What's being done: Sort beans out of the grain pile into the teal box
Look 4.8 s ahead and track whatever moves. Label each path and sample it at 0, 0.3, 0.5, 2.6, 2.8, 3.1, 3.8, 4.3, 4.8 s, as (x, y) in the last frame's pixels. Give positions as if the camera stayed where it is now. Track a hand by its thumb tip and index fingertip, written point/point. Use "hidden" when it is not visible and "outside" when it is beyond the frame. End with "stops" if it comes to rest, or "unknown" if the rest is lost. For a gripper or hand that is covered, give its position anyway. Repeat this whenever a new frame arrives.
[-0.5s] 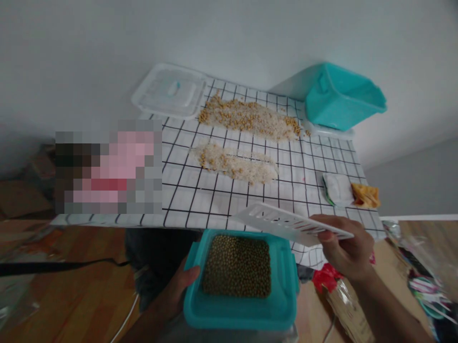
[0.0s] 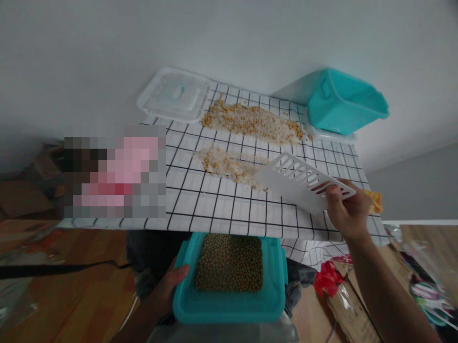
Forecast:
teal box with soybeans: (237, 280) (233, 277) (234, 276) hidden (208, 271) (209, 270) (210, 267) (210, 272) (211, 275)
white slotted plastic scraper: (304, 184) (303, 184) (298, 186) (284, 143) (264, 146) (224, 138) (221, 135) (226, 143) (234, 149)
right hand: (326, 187)/(317, 190) (329, 191)/(319, 191) (323, 192)/(315, 191) (304, 146)/(303, 142) (280, 154)/(283, 147) (242, 139)/(248, 141) (237, 131)/(229, 130) (244, 134)/(236, 133) (253, 143)/(242, 142)

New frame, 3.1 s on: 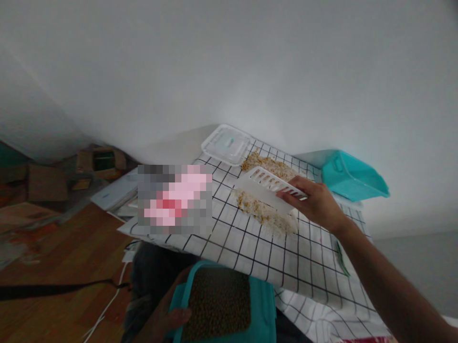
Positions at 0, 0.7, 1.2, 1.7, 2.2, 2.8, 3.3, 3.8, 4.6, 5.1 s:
teal box with soybeans: (227, 310) (223, 309) (223, 315) (224, 317) (228, 318) (231, 312) (237, 315) (237, 318) (238, 321) (238, 323)
white slotted plastic scraper: (268, 189) (263, 185) (265, 191) (271, 197) (280, 199) (270, 224) (263, 244) (307, 234) (271, 200) (264, 199)
right hand: (282, 194)/(284, 195) (277, 186)/(269, 182) (281, 188)/(273, 185) (288, 197)/(278, 194) (295, 203)/(289, 198) (287, 231)/(282, 224) (283, 258)/(274, 249) (323, 244)/(319, 236) (286, 204)/(283, 201) (278, 201)/(272, 195)

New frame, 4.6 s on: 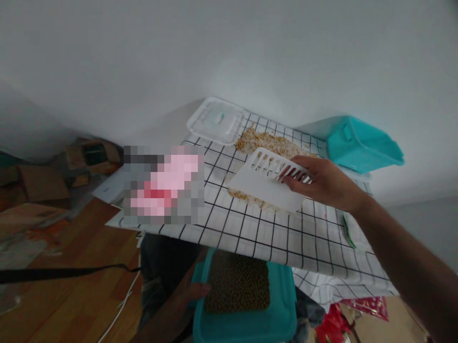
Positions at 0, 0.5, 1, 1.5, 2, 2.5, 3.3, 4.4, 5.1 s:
teal box with soybeans: (244, 295) (243, 297) (237, 297) (228, 293) (229, 291) (232, 291) (241, 292) (225, 287) (222, 288)
white slotted plastic scraper: (269, 179) (261, 179) (265, 192) (251, 217) (294, 213) (325, 233) (298, 228) (252, 202) (276, 201)
left hand: (205, 286)/(212, 251) (205, 285)/(212, 249) (197, 283)/(211, 254) (190, 273)/(208, 261) (192, 269)/(209, 262) (202, 269)/(212, 253) (209, 270)/(221, 267) (190, 267)/(206, 247) (188, 266)/(203, 256)
right hand: (287, 182)/(283, 179) (277, 180)/(270, 173) (284, 196)/(278, 191) (273, 225)/(261, 218) (313, 224)/(308, 216) (343, 241)/(344, 238) (314, 238)/(312, 232) (269, 207)/(268, 202) (295, 209)/(291, 203)

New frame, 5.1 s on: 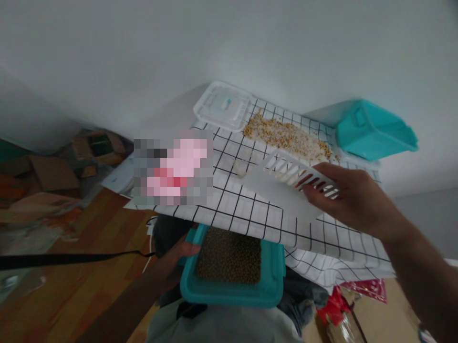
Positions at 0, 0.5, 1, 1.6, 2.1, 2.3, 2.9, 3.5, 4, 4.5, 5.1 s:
teal box with soybeans: (233, 266) (236, 269) (237, 268) (247, 272) (254, 273) (254, 273) (255, 274) (258, 276) stops
white slotted plastic scraper: (288, 184) (280, 152) (276, 157) (284, 169) (297, 172) (294, 175) (294, 182) (299, 189) (299, 192) stops
left hand: (201, 246)/(214, 238) (206, 249)/(218, 238) (206, 250)/(216, 231) (213, 253)/(227, 235) (222, 253)/(231, 234) (223, 253)/(234, 235) (224, 254)/(232, 235) (225, 255)/(234, 235) (229, 256)/(237, 237) (228, 256)/(239, 243) (229, 256)/(239, 241)
right hand: (307, 191)/(303, 186) (296, 153)/(291, 148) (291, 157)/(285, 155) (302, 171)/(296, 168) (316, 177)/(311, 174) (313, 178)/(308, 175) (314, 186)/(310, 185) (319, 193)/(315, 191) (319, 198)/(314, 196) (320, 202)/(315, 199) (319, 204)/(313, 200)

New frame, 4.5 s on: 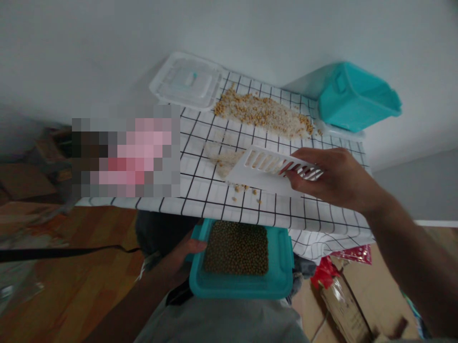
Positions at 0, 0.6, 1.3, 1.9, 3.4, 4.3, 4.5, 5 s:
teal box with soybeans: (242, 259) (242, 259) (244, 259) (244, 262) (228, 254) (223, 257) stops
white slotted plastic scraper: (273, 171) (271, 173) (261, 201) (259, 238) (263, 152) (245, 160) (247, 156) (250, 160)
left hand: (206, 244)/(220, 230) (207, 244)/(220, 228) (209, 246)/(222, 226) (209, 246)/(222, 226) (191, 248)/(204, 221) (185, 247)/(200, 219) stops
right hand: (292, 178)/(287, 175) (292, 180)/(285, 177) (291, 220)/(282, 211) (294, 260)/(282, 245) (279, 154)/(278, 152) (266, 161)/(261, 159) (268, 160)/(265, 158) (268, 167)/(267, 163)

